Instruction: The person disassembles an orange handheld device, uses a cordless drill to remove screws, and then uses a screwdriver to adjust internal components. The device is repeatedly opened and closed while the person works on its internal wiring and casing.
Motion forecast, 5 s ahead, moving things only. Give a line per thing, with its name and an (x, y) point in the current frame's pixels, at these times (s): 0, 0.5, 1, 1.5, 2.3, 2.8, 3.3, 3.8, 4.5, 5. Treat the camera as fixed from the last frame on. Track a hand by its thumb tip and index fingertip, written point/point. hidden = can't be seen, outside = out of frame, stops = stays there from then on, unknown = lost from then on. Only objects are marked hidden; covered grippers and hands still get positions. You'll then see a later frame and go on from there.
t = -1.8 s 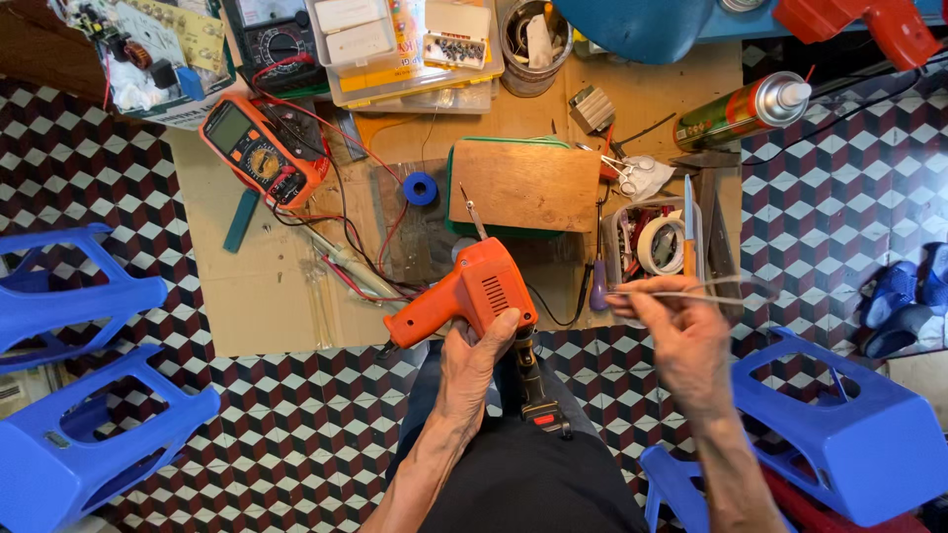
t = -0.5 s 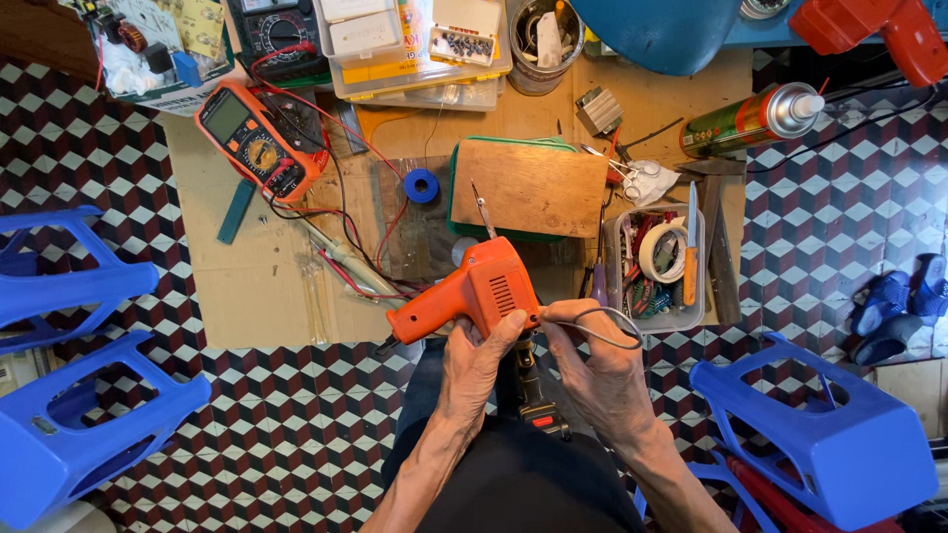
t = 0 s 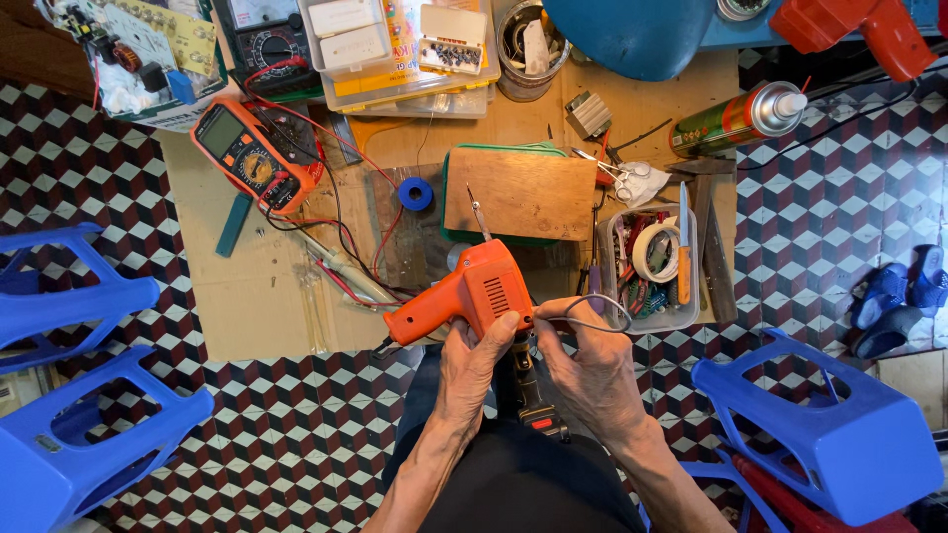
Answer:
looped metal tweezers: (587, 314) (583, 309) (563, 319) (533, 307) hidden hidden hidden hidden hidden hidden
right hand: (538, 328)/(542, 311) (540, 324)/(541, 307) (535, 328)/(534, 313) (528, 320)/(538, 314) (593, 323)/(603, 325) (516, 360)/(509, 358) (515, 363)/(517, 357) (514, 362)/(513, 363) (511, 361)/(508, 364) (535, 298)/(507, 294)

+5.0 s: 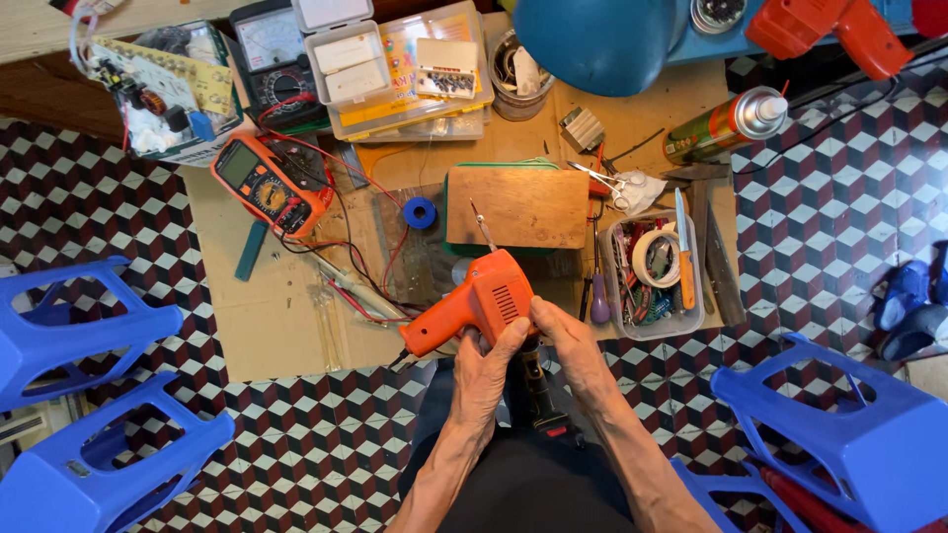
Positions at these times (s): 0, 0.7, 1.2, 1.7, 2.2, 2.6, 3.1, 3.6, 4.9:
left hand: (520, 328)/(509, 313) (460, 307)/(500, 298) (510, 296)/(513, 299) (520, 316)/(523, 324) (517, 323)/(520, 329) (516, 325)/(521, 334) (518, 321)/(519, 328) (519, 315)/(521, 324) (510, 322)/(512, 318)
right hand: (539, 303)/(515, 303) (531, 302)/(523, 288) (531, 303)/(519, 288) (553, 347)/(559, 339) (531, 377)/(532, 381) (529, 378)/(526, 386) (525, 377)/(523, 387) (524, 379)/(521, 388) (634, 296)/(643, 297)

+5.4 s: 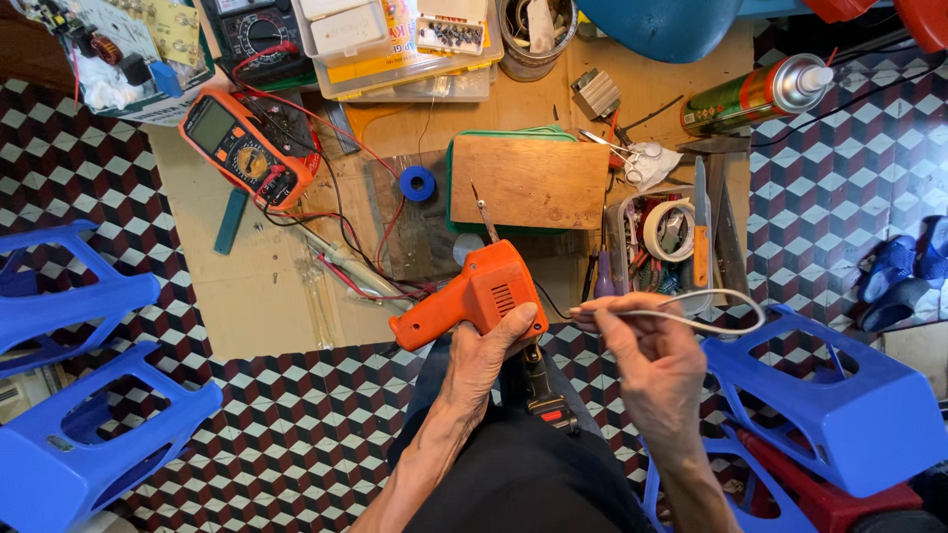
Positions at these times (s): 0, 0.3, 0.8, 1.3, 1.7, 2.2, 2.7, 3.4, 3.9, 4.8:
looped metal tweezers: (674, 311) (629, 326) (612, 334) (596, 335) (597, 331) (604, 332) (580, 328) (601, 329) (633, 319) (563, 335)
right hand: (609, 319)/(612, 308) (569, 335)/(571, 322) (556, 346)/(558, 327) (554, 344)/(560, 326) (556, 343)/(565, 326) (558, 341)/(564, 325) (555, 342)/(561, 326) (557, 340)/(566, 324) (581, 329)/(584, 315) (529, 355)/(551, 367)

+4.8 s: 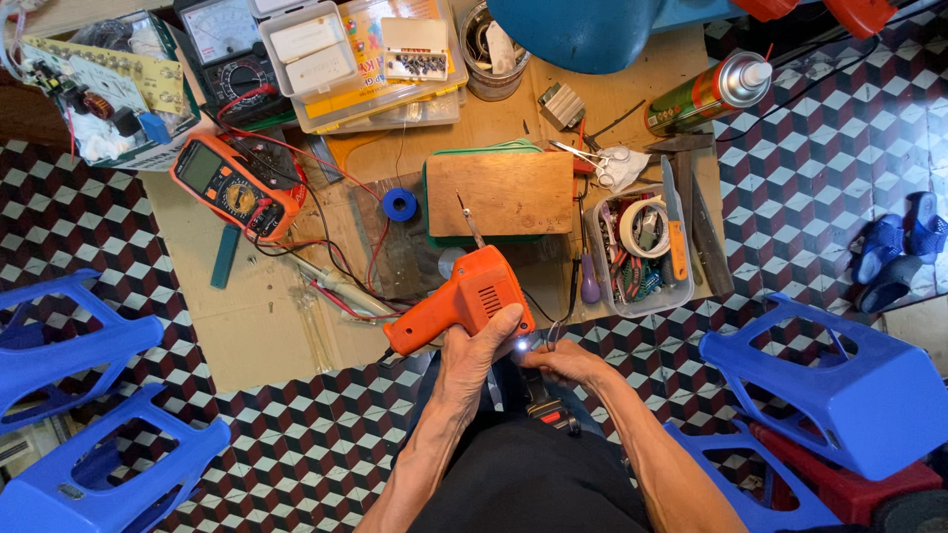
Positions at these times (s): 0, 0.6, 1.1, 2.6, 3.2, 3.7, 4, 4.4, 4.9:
looped metal tweezers: (552, 338) (558, 338) hidden (576, 325) (567, 340) (592, 320) (581, 321) (573, 339) (575, 338)
right hand: (521, 361)/(544, 371) (524, 360)/(539, 371) (544, 353)/(546, 345) (540, 339)/(542, 318) (525, 333)/(528, 314) (550, 330)/(548, 310) (542, 334)/(543, 315) stops

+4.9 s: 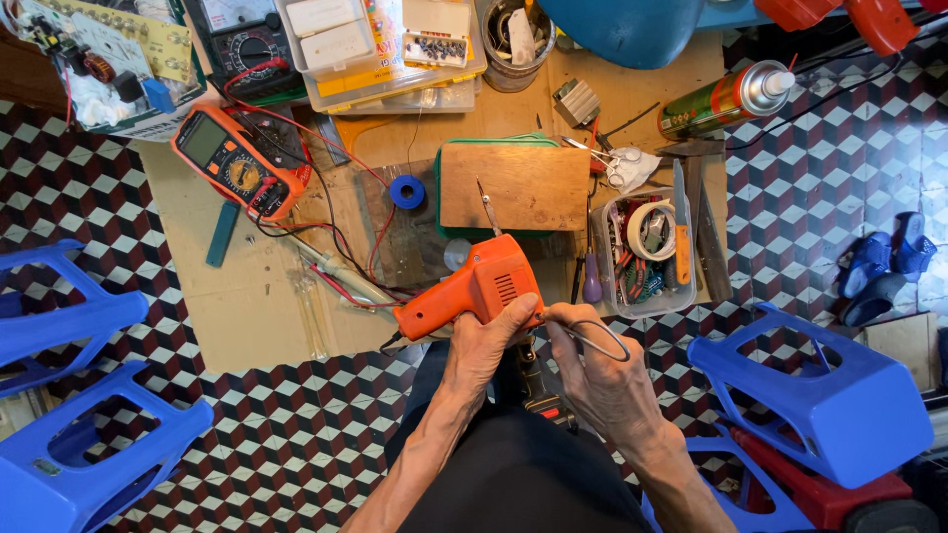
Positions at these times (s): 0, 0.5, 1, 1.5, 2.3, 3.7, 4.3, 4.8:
looped metal tweezers: (590, 336) (629, 324) (589, 316) (614, 341) (599, 356) (628, 347) (633, 314) (616, 302)
right hand: (555, 334)/(555, 314) (582, 324)/(579, 311) (559, 334)/(557, 312) (573, 335)/(568, 310) (563, 338)/(561, 314) (578, 331)/(574, 318) (587, 311)/(579, 302) (586, 300)/(574, 295)

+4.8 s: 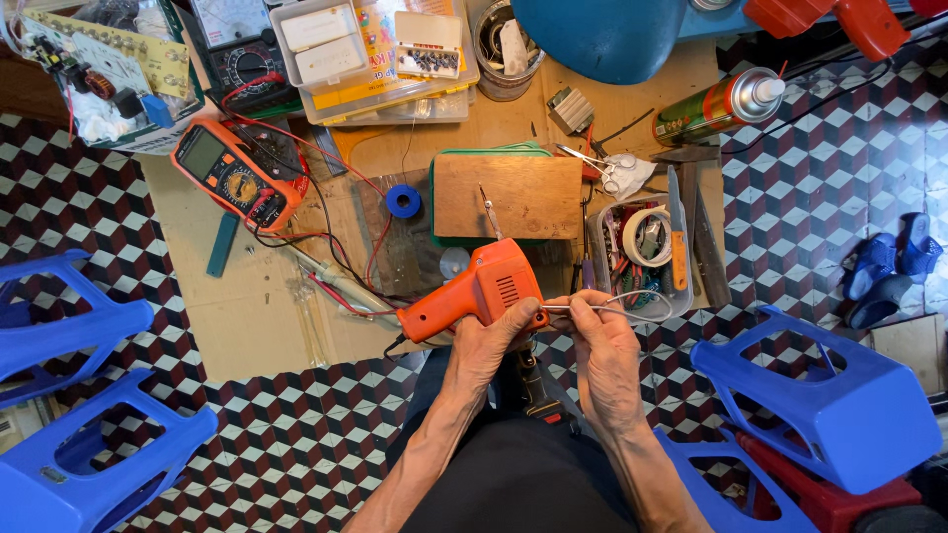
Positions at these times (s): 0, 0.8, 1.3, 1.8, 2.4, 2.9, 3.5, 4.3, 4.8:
looped metal tweezers: (612, 306) (606, 317) (573, 272) (543, 271) (553, 266) (555, 267) (573, 228) (616, 184) (650, 149)
left hand: (530, 305)/(528, 310) (536, 314)/(527, 307) stops
right hand: (583, 304)/(571, 299) (602, 312)/(588, 305) (565, 300)/(555, 307) (536, 303)/(550, 318) (542, 301)/(554, 315) (543, 299)/(552, 314) (554, 263)/(555, 272) (524, 185)/(522, 182) (627, 166)/(612, 165)

